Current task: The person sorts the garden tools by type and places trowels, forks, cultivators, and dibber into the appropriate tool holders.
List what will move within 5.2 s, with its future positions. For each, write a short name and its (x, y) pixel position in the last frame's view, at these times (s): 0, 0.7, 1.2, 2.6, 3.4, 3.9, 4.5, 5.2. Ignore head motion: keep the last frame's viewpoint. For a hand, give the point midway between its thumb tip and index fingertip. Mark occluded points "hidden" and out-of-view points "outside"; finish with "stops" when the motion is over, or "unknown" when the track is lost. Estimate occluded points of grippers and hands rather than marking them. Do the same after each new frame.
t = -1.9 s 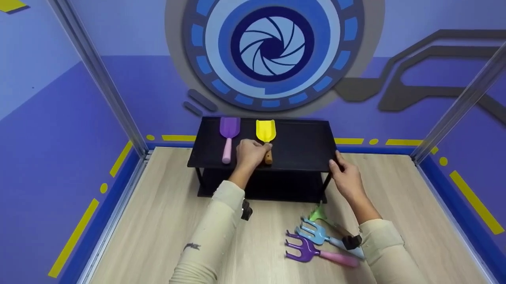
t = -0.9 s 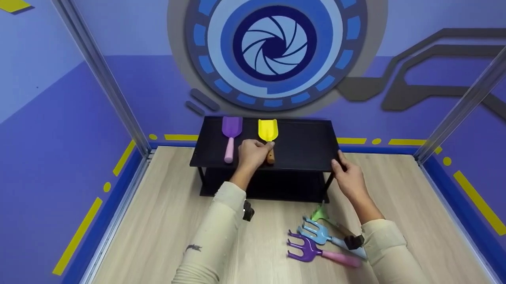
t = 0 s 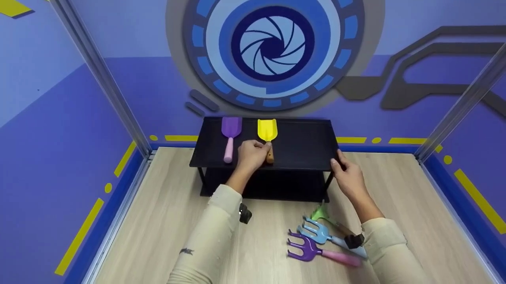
purple trowel with pink handle: hidden (213, 216) (213, 216) (213, 216) (210, 227) stops
left hand: (271, 149) (269, 157) (276, 188) (223, 220) (211, 229) (208, 237) (209, 238) (213, 239)

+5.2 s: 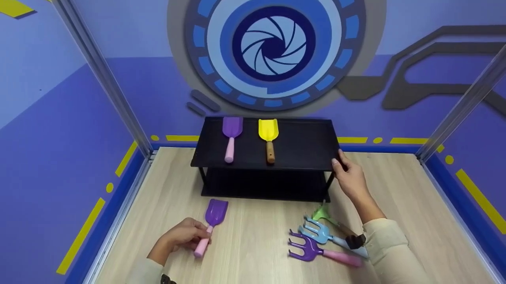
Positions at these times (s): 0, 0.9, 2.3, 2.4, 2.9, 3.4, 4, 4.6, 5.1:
purple trowel with pink handle: (210, 226) (209, 222) (192, 203) (188, 200) (181, 184) (188, 168) (209, 162) (246, 155) (273, 151)
left hand: (214, 239) (214, 233) (199, 213) (197, 209) (189, 192) (195, 179) (216, 172) (252, 166) (280, 164)

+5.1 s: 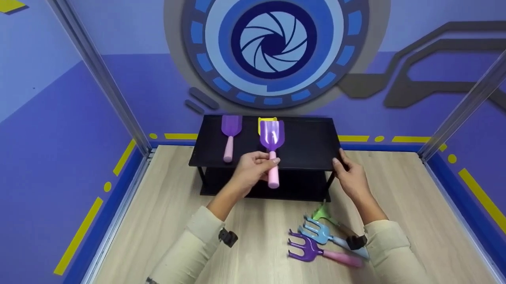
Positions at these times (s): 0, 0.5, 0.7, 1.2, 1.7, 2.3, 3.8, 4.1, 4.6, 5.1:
purple trowel with pink handle: (272, 152) (288, 152) (291, 153) (297, 153) (300, 148) (304, 144) stops
left hand: (280, 164) (295, 162) (299, 163) (308, 163) (309, 158) (312, 156) stops

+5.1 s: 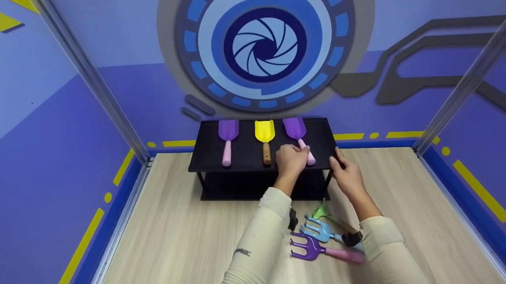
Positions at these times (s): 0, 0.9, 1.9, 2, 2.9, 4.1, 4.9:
left hand: (308, 153) (303, 152) (274, 170) (262, 174) (193, 168) (200, 161) (201, 162)
right hand: (336, 153) (336, 154) (347, 164) (349, 167) (355, 190) (356, 236) (356, 238)

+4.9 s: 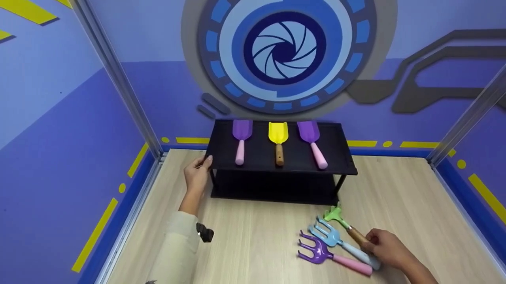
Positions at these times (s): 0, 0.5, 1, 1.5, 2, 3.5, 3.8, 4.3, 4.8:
green hand rake with wooden handle: (349, 228) (350, 228) (349, 223) (335, 217) (315, 215) (258, 209) (257, 208) (252, 206) (249, 202)
right hand: (365, 245) (366, 241) (364, 238) (349, 233) (328, 231) (269, 224) (267, 223) (259, 222) (254, 220)

